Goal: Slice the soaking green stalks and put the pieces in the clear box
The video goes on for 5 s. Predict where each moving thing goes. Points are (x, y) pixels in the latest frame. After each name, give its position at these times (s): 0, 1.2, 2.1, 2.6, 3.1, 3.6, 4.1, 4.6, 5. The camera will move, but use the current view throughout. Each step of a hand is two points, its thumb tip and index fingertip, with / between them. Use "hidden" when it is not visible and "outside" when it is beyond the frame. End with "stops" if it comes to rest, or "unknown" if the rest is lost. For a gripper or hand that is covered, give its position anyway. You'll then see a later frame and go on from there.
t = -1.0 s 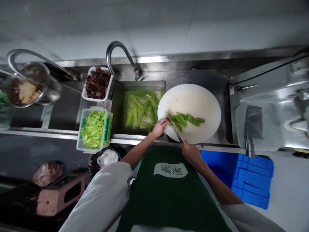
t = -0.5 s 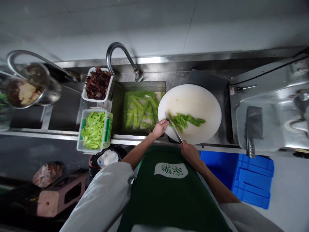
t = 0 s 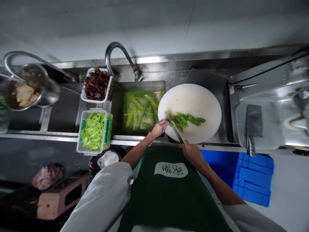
steel cleaver with black handle: (175, 129) (174, 129) (175, 136) (182, 129) (179, 129) (178, 129) (177, 128) (175, 128) (173, 126)
green stalk piece: (190, 117) (190, 117) (193, 117) (163, 114) (168, 122) stops
left hand: (167, 125)/(170, 124) (167, 126)/(170, 125) (193, 120)/(196, 116) (168, 116)/(162, 113) (168, 120)/(168, 121) stops
right hand: (183, 145)/(184, 147) (184, 145)/(185, 146) (184, 148)/(185, 150) (190, 143)/(191, 147) (189, 145)/(190, 147) (186, 144)/(187, 146) (185, 143)/(186, 145) stops

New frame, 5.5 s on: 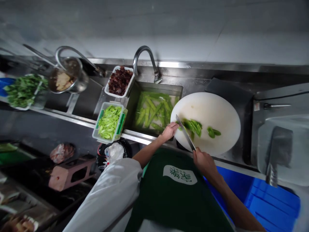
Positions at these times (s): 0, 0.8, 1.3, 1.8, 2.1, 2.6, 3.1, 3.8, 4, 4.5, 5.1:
steel cleaver with black handle: (186, 134) (183, 132) (184, 133) (185, 133) (185, 132) (175, 131) (179, 131) (186, 137) (186, 137) (184, 137) (182, 134)
green stalk piece: (211, 133) (211, 133) (211, 133) (211, 133) (211, 133) (211, 129) (212, 132) (178, 133) stops
left hand: (177, 127)/(180, 127) (176, 128)/(180, 127) (176, 128)/(180, 128) (177, 128)/(180, 128) (177, 128)/(179, 128) (212, 134)/(216, 135) (217, 137)/(213, 133) (177, 130)/(178, 132) stops

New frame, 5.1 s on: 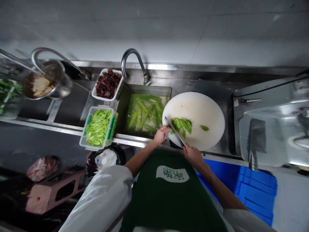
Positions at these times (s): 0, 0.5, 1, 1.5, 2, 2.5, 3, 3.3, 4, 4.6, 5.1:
steel cleaver with black handle: (176, 133) (175, 132) (177, 132) (175, 131) (176, 132) (176, 132) (175, 131) (176, 132) (177, 132) (175, 128) (167, 129)
left hand: (169, 130)/(171, 130) (169, 130)/(171, 130) (168, 132)/(172, 131) (167, 132)/(172, 130) (167, 133)/(173, 130) (168, 132)/(173, 130) (168, 132)/(172, 131) (169, 132)/(172, 130) (170, 131)/(172, 131) (170, 130)/(172, 130) (200, 130)/(205, 126)

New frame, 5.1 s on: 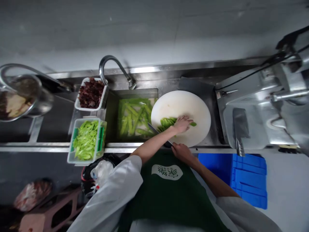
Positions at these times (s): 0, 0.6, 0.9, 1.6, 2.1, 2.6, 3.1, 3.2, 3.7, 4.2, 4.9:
steel cleaver with black handle: (157, 131) (169, 137) (172, 126) (172, 136) (173, 136) (173, 137) (172, 136) (173, 136) (175, 138) stops
green stalk piece: (193, 124) (173, 111) (158, 124) (162, 129) (163, 130) (163, 131) (162, 130) (163, 130) (163, 126) (165, 131) (165, 131)
left hand: (189, 127)/(192, 122) (176, 114)/(173, 108) (161, 124)/(157, 124) (162, 131)/(164, 132) stops
right hand: (173, 147)/(173, 148) (178, 146)/(179, 147) (181, 141)/(181, 142) (183, 150)/(184, 152) (185, 151)/(187, 152) (185, 150)/(187, 152) (185, 149)/(186, 151) (185, 148)/(186, 150) (187, 151)/(188, 153) (186, 153)/(187, 155) (186, 156)/(187, 157)

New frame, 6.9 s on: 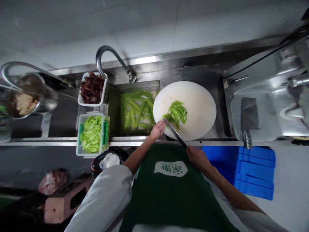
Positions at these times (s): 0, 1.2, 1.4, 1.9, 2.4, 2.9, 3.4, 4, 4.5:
steel cleaver with black handle: (176, 133) (198, 132) (204, 132) (207, 126) (188, 121) (190, 125) (162, 125) (93, 143) (86, 146)
pile of green stalk slices: (177, 113) (177, 113) (175, 112) (177, 113) (179, 112) (189, 110) (154, 112) (85, 135) (81, 135)
left hand: (165, 126)/(167, 125) (193, 141)/(198, 125) (190, 134)/(193, 119) (180, 124)/(174, 109) (186, 120)/(179, 108) (197, 118)/(194, 109) (163, 119)/(156, 108) (93, 133)/(88, 128) (90, 137)/(87, 127)
right hand: (188, 150)/(188, 152) (209, 143)/(210, 143) (219, 146)/(220, 146) (214, 142)/(215, 148) (187, 134)/(189, 138) (188, 135)/(190, 140) (162, 140)/(168, 144) (97, 152)/(103, 151) (88, 157)/(94, 157)

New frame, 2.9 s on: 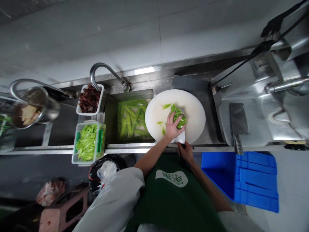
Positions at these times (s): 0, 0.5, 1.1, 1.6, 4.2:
steel cleaver with black handle: (180, 132) (151, 132) (88, 151) (80, 154) hidden
pile of green stalk slices: (178, 117) (142, 120) (80, 144) (77, 144) (87, 141)
left hand: (185, 125)/(182, 116) (151, 127)/(143, 117) (89, 141)/(85, 137) (85, 145)/(83, 136) (160, 128)/(160, 119)
right hand: (178, 142)/(180, 147) (150, 147)/(157, 151) (91, 160)/(96, 159) (81, 165)/(87, 165) unknown

